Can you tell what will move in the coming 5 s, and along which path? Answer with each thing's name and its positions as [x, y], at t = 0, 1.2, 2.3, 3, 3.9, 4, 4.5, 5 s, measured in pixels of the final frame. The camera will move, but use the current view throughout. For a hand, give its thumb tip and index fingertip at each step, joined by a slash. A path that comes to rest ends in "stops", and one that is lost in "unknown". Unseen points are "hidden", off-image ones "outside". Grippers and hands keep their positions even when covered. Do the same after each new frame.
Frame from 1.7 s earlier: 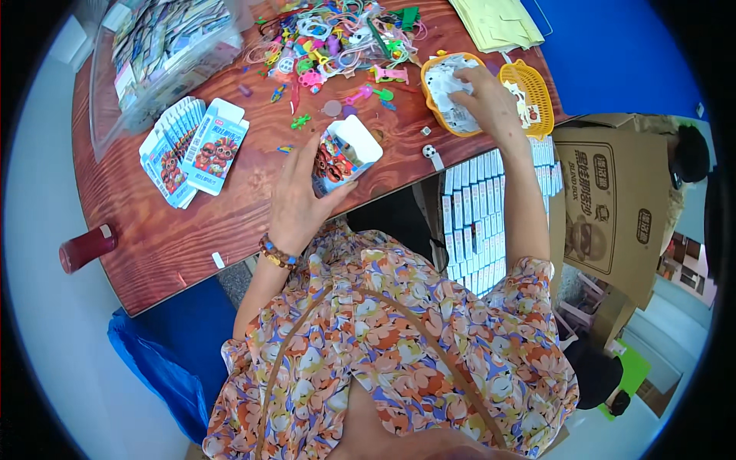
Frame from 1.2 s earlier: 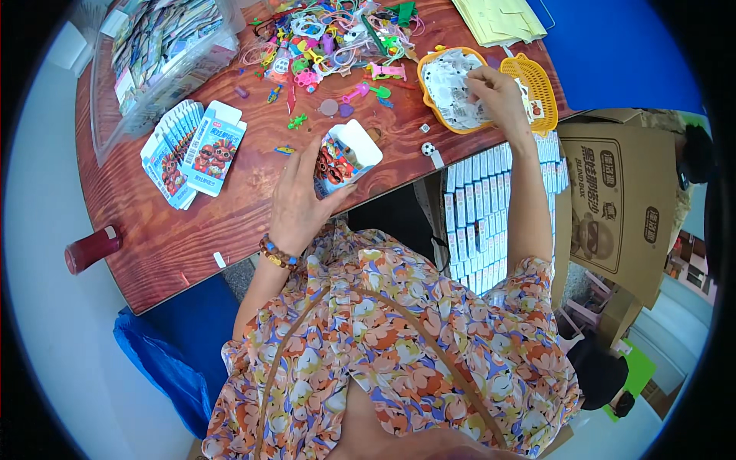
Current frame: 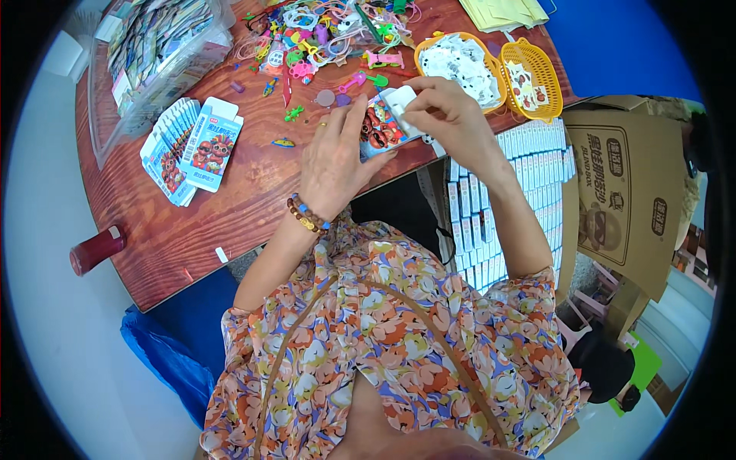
blue cartoon-printed carton: [386, 122] [353, 134] [321, 121] [318, 167] [328, 179] [328, 180] [334, 194] [335, 197]
left hand: [387, 152]/[366, 94] [359, 161]/[323, 113] [333, 148]/[287, 108] [305, 172]/[294, 144] [318, 181]/[295, 151] [316, 181]/[295, 150] [329, 186]/[304, 155] [326, 191]/[310, 155]
right hand: [414, 114]/[406, 103] [525, 63]/[525, 68] [337, 133]/[331, 112] [336, 148]/[324, 131] [340, 149]/[322, 140] [341, 151]/[325, 143] [355, 167]/[329, 158] [349, 170]/[337, 161]

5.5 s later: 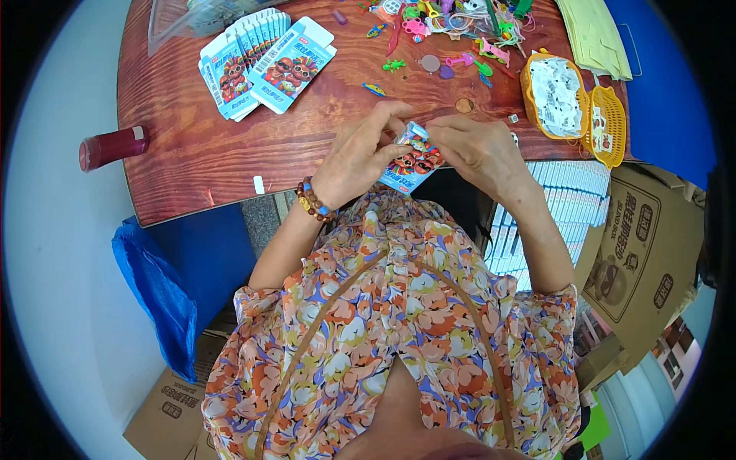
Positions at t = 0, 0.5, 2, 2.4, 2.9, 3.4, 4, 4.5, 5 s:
blue cartoon-printed carton: [412, 159] [422, 149] [532, 242] hidden hidden hidden hidden hidden hidden
blue cartoon-printed carton: [292, 66] [292, 66] [307, 59] [308, 62] [395, 121] [390, 94] [395, 133] [404, 145] [405, 159]
left hand: [402, 148]/[405, 111] [409, 140]/[413, 106] [317, 85]/[287, 52] [321, 98]/[272, 49] [386, 154]/[365, 86] [399, 127]/[371, 86] [386, 142]/[380, 94] [394, 156]/[389, 109] [400, 162]/[382, 105]
right hand: [440, 149]/[431, 134] [441, 145]/[437, 116] [530, 232]/[535, 228] [561, 213]/[562, 201] [414, 106]/[402, 80] [409, 110]/[419, 83] [424, 106]/[415, 98] [437, 90]/[424, 91] [431, 120]/[417, 110]

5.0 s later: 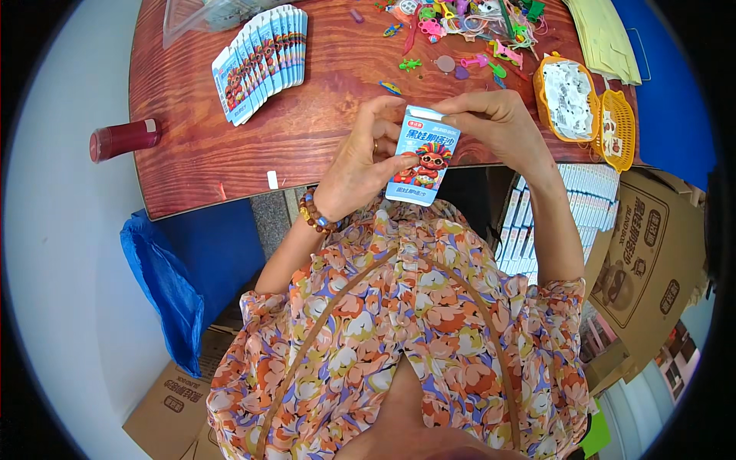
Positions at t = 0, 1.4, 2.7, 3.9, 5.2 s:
blue cartoon-printed carton: [422, 156] [439, 144] [315, 107] [321, 83] [380, 111]
fanned stack of flat blue cartons: [260, 62] [260, 62] [260, 62] [271, 47] [286, 61]
silver-white flat packet: hidden hidden hidden outside [452, 69]
yellow-green card packet: hidden hidden hidden outside [365, 33]
left hand: [416, 160]/[398, 104] [415, 141]/[410, 94] [346, 129]/[289, 96] [339, 109]/[294, 71] [389, 142]/[353, 95]
right hand: [447, 119]/[433, 109] [466, 117]/[459, 111] [380, 7]/outside outside [481, 49]/[481, 37]

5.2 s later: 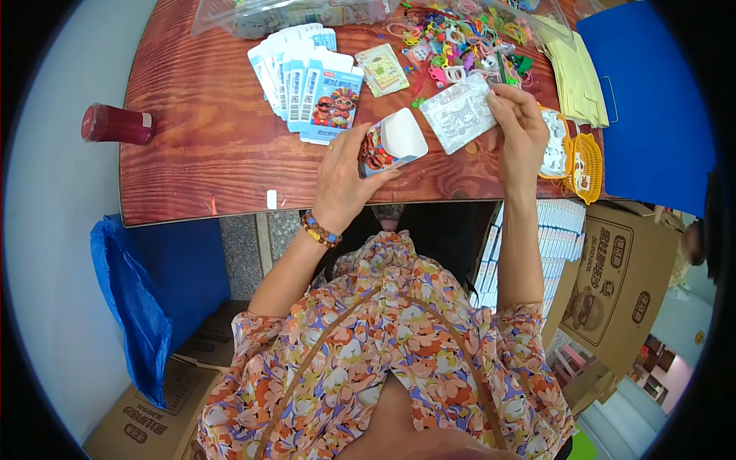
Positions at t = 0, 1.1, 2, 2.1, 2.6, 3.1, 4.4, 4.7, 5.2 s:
blue cartoon-printed carton: [390, 144] [394, 163] [419, 160] [418, 161] [424, 155] [433, 148] [428, 146] [434, 149] [465, 178]
pink and lime plastic toy: [501, 103] [501, 103] [496, 99] [487, 96] [493, 105] [473, 118] hidden hidden hidden
left hand: [393, 174]/[367, 126] [400, 192]/[373, 144] [415, 185]/[400, 137] [416, 186]/[399, 139] [421, 182]/[402, 132] [432, 176]/[415, 126] [428, 173]/[411, 123] [431, 177]/[418, 126] [458, 205]/[453, 149]
right hand: [488, 97]/[488, 87] [449, 104]/[453, 94] [481, 112]/[481, 103] [487, 106]/[491, 94] [503, 104]/[501, 97] [481, 126]/[480, 118] [460, 144]/[461, 131] [500, 133]/[501, 122] [534, 141]/[538, 137]

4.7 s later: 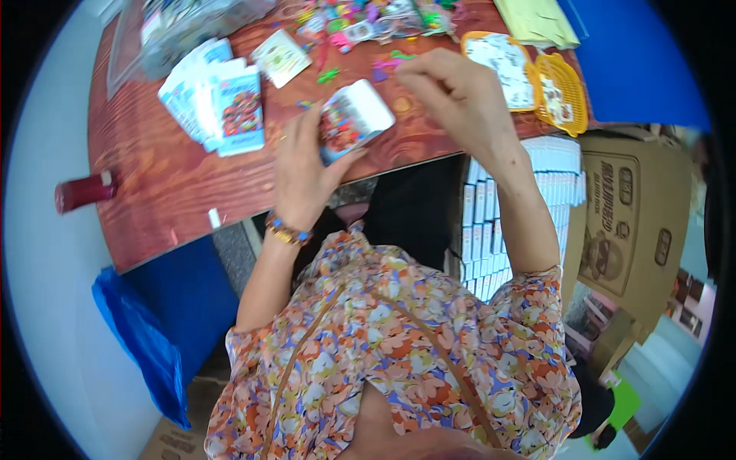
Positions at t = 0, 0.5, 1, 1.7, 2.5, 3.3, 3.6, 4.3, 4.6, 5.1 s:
blue cartoon-printed carton: [353, 120] [400, 141] [430, 116] [447, 117] [452, 116] [443, 119] [435, 117] [430, 115] [404, 111] [386, 100]
small white sachet: hidden [492, 75] [515, 70] [511, 80] [511, 71] hidden hidden hidden hidden hidden
small white picture card: hidden hidden hidden hidden hidden hidden [548, 93] [455, 101] hidden hidden
left hand: [360, 151]/[324, 102] [401, 173]/[375, 113] [424, 148]/[411, 88] [437, 147]/[427, 89] [442, 150]/[430, 89] [437, 149]/[420, 90] [431, 149]/[410, 89] [425, 148]/[403, 90] [408, 144]/[375, 87] [400, 129]/[360, 89]
right hand: [417, 77]/[417, 65] [488, 78]/[493, 74] [520, 67]/[518, 71] [512, 79]/[507, 69] [509, 75]/[508, 64] [547, 86]/[549, 83] [548, 88]/[551, 93] [480, 99]/[481, 99] [436, 99]/[427, 87] [393, 124]/[402, 100]

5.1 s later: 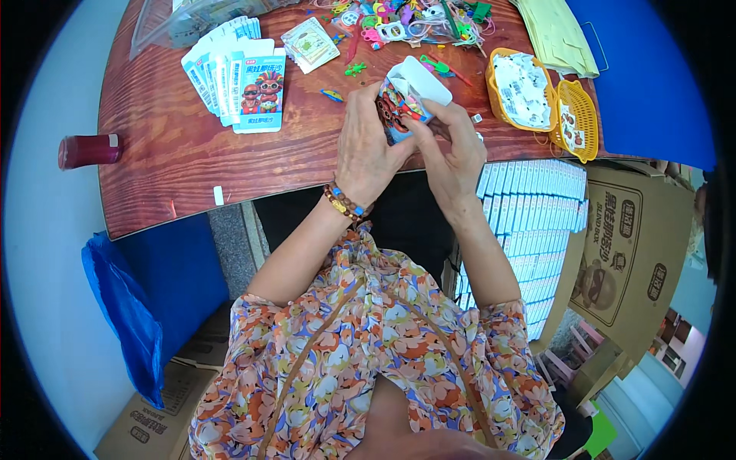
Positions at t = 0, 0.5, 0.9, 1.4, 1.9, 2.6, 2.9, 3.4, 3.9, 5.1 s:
blue cartoon-printed carton: [408, 100] [397, 135] [394, 149] [397, 161] [401, 170] [415, 179] [417, 176] [420, 182] [425, 187] [511, 256]
left hand: [418, 131]/[384, 85] [385, 143]/[370, 111] [377, 153]/[379, 120] [384, 164]/[381, 126] [391, 170]/[371, 125] [401, 173]/[403, 139] [405, 175]/[405, 144] [408, 179]/[415, 143] [418, 188]/[429, 154] [315, 137]/[309, 109]
right hand: [412, 125]/[424, 102] [423, 140]/[415, 118] [418, 140]/[408, 120] [424, 129]/[411, 117] [424, 147]/[408, 136] [433, 170]/[421, 140] [436, 170]/[426, 144] [454, 181]/[448, 141] [440, 196]/[443, 150] [511, 250]/[508, 242]

